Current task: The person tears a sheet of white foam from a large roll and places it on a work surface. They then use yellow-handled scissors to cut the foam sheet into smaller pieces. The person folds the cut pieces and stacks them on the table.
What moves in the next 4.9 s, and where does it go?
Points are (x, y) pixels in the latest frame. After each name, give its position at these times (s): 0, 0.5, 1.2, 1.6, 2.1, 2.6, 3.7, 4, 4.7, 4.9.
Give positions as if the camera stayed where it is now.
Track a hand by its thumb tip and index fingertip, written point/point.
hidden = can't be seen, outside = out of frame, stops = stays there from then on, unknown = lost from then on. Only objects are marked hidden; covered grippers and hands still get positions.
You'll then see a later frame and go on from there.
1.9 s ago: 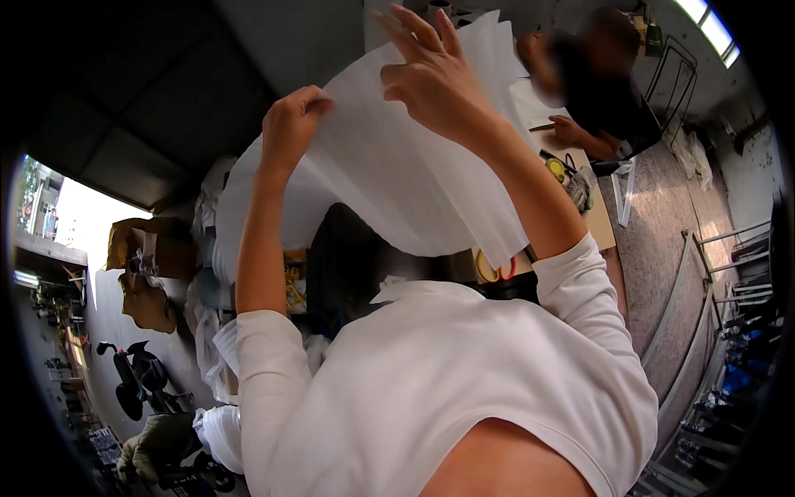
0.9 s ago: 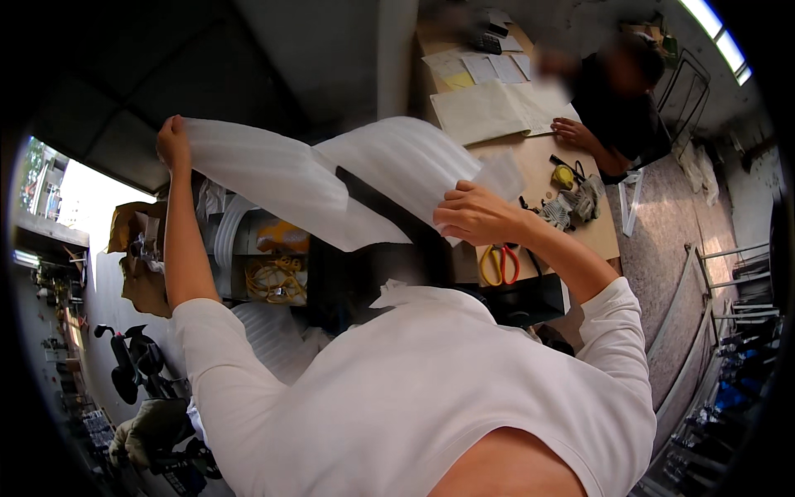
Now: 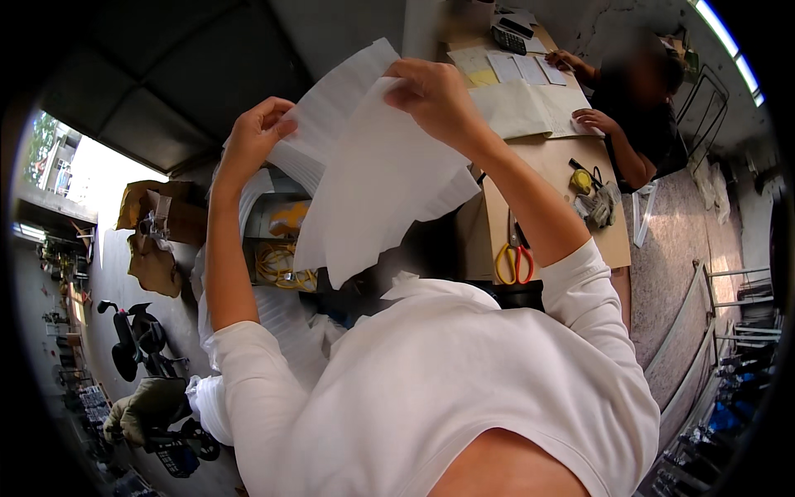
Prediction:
stack of white foam sheets: (373, 168) (392, 187) (326, 177) (219, 164) (345, 172) (365, 163) (329, 172) (343, 158) (325, 194) (324, 194)
left hand: (305, 117)/(307, 115) (327, 105)/(336, 100) (200, 87)/(201, 91) (132, 130)/(133, 129) (286, 125)/(288, 123) (317, 109)/(316, 111) (269, 90)/(264, 91) (263, 120)/(262, 119) (317, 101)/(308, 115) (319, 101)/(307, 116)
right hand: (390, 102)/(383, 90) (381, 95)/(356, 94) (416, 197)/(410, 197) (436, 193)/(429, 190) (373, 111)/(365, 99) (351, 114)/(343, 111) (342, 150)/(331, 143) (371, 101)/(364, 88) (335, 116)/(333, 105) (335, 113)/(334, 107)

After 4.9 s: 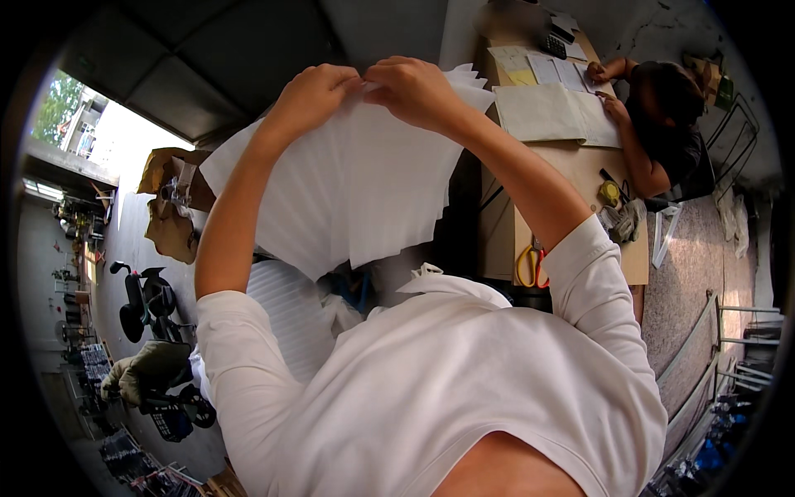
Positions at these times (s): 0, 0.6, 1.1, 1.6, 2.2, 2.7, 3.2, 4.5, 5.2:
stack of white foam sheets: (354, 174) (363, 176) (322, 164) (213, 175) (383, 218) (417, 231) (378, 272) (369, 288) (368, 234)
small white foam piece: hidden hidden hidden (458, 170) (313, 200) hidden hidden (405, 245) hidden
left hand: (357, 80)/(344, 93) (356, 84)/(346, 93) (289, 72)/(284, 84) (128, 150)/(131, 159) (391, 144)/(391, 158) (379, 194)/(405, 194) (344, 261)/(338, 257) (358, 296)/(352, 294) (342, 255)/(347, 254)
right hand: (373, 93)/(372, 87) (371, 90)/(376, 88) (395, 166)/(401, 159) (460, 239)/(462, 231) (337, 222)/(319, 210) (386, 160)/(388, 153) (390, 205)/(391, 204) (430, 269)/(430, 269) (373, 277)/(367, 273)

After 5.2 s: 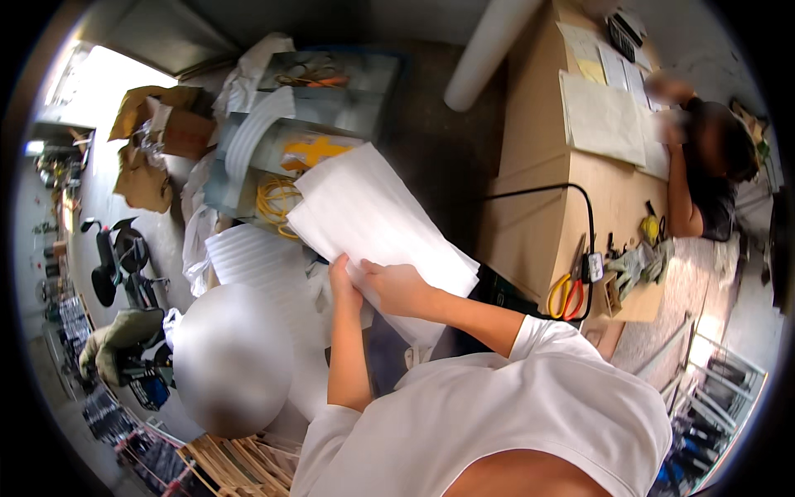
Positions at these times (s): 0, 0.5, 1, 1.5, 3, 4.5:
stack of white foam sheets: (379, 230) (340, 267) (269, 345) (276, 380) (177, 387) (199, 366)
left hand: (344, 252)/(347, 246) (309, 286)/(306, 273) (272, 361)/(266, 342) (287, 405)/(280, 391) (181, 414)/(185, 407) (327, 450)/(325, 446)
right hand: (385, 291)/(377, 283) (384, 213)/(389, 189) (281, 344)/(267, 318) (282, 380)/(276, 360) (261, 398)/(263, 397) (269, 435)/(270, 435)

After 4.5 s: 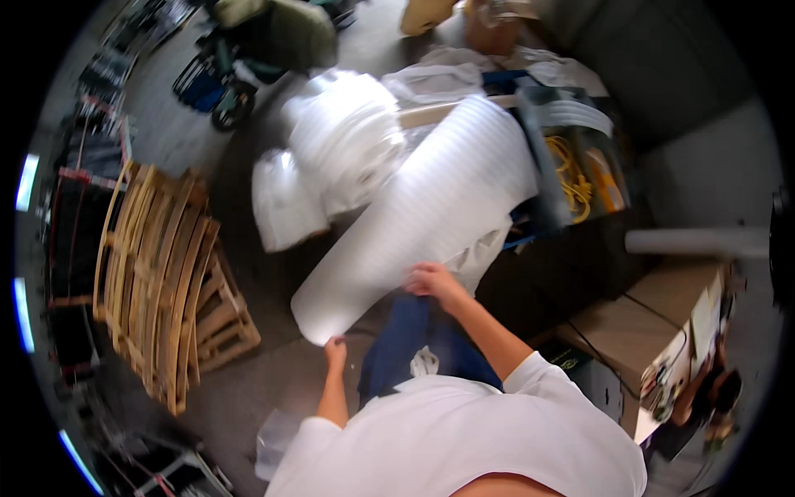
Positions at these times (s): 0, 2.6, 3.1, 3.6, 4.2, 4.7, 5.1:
small white foam piece: hidden (298, 218) (296, 199) (286, 210) (257, 219) (278, 241) (263, 153)
small white foam piece: hidden (291, 184) (291, 184) (291, 184) (258, 197) (282, 230) (266, 148)
left hand: (342, 342)/(344, 335) (286, 246)/(287, 234) (276, 238)/(286, 230) (283, 194)/(284, 191) (243, 214)/(253, 208) (256, 216)/(261, 203) (251, 125)/(260, 117)
right hand: (413, 273)/(404, 273) (294, 229)/(292, 230) (275, 220)/(282, 217) (291, 221)/(294, 209) (265, 199)/(283, 185) (287, 219)/(283, 205) (309, 153)/(322, 142)

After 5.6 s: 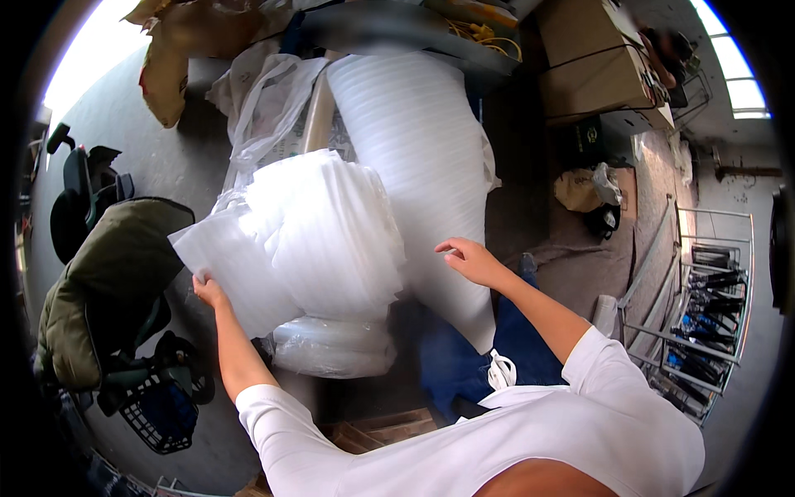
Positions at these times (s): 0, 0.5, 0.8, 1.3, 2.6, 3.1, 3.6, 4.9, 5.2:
large ribbed white foam roll: (422, 168) (422, 168) (422, 168) (422, 168) (489, 223) (496, 293) (557, 304) (596, 80) (566, 95)
small white foam piece: (236, 267) (261, 241) hidden hidden hidden hidden hidden hidden hidden
small white foam piece: (230, 261) (252, 240) hidden hidden hidden hidden hidden hidden hidden
left hand: (208, 275)/(201, 269) (285, 244)/(269, 231) (482, 236)/(482, 220) (526, 199)/(523, 191) (521, 288)/(515, 309) outside unknown
right hand: (448, 260)/(439, 252) (487, 222)/(481, 221) (504, 178)/(499, 179) (493, 160)/(488, 160) (548, 135)/(536, 137) unknown

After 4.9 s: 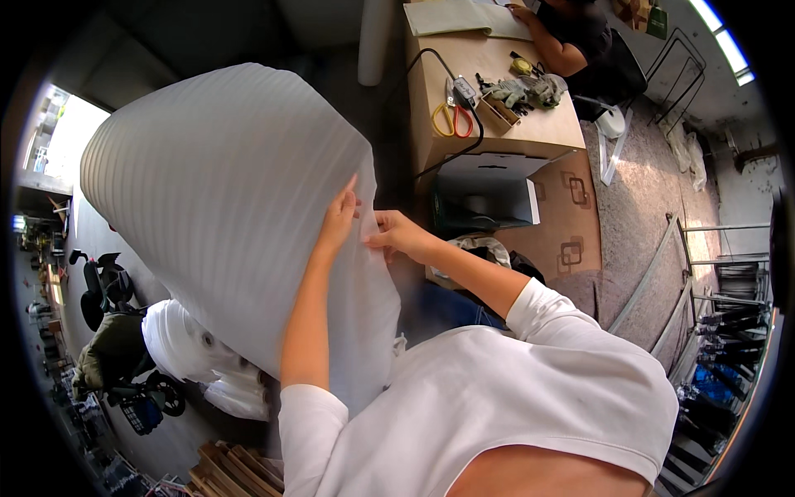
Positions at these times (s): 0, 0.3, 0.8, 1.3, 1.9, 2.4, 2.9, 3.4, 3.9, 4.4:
large ribbed white foam roll: (248, 211) (279, 214) (306, 232) (307, 240) (323, 264) (332, 295) (343, 305) (356, 310) (345, 282) (340, 281)
yellow and red handled scissors: (452, 114) (452, 114) (452, 114) (446, 109) (465, 245) (434, 356) (468, 348) (480, 386) (478, 397) (450, 400)
left hand: (350, 196)/(351, 184) (351, 345)/(337, 345) (395, 411)/(393, 403) (366, 377)/(371, 369) (370, 349)/(375, 340) (379, 351)/(384, 346) (376, 378)/(381, 372) (393, 368)/(396, 367) (393, 361)/(395, 359) (387, 373)/(391, 373)
right hand: (365, 240)/(365, 238) (394, 233)/(390, 230) (401, 216)/(399, 216) (449, 119)/(458, 108) (459, 249)/(451, 239) (422, 343)/(432, 338) (453, 342)/(465, 330) (471, 390)/(472, 372) (469, 394)/(472, 393) (451, 410)/(437, 399)

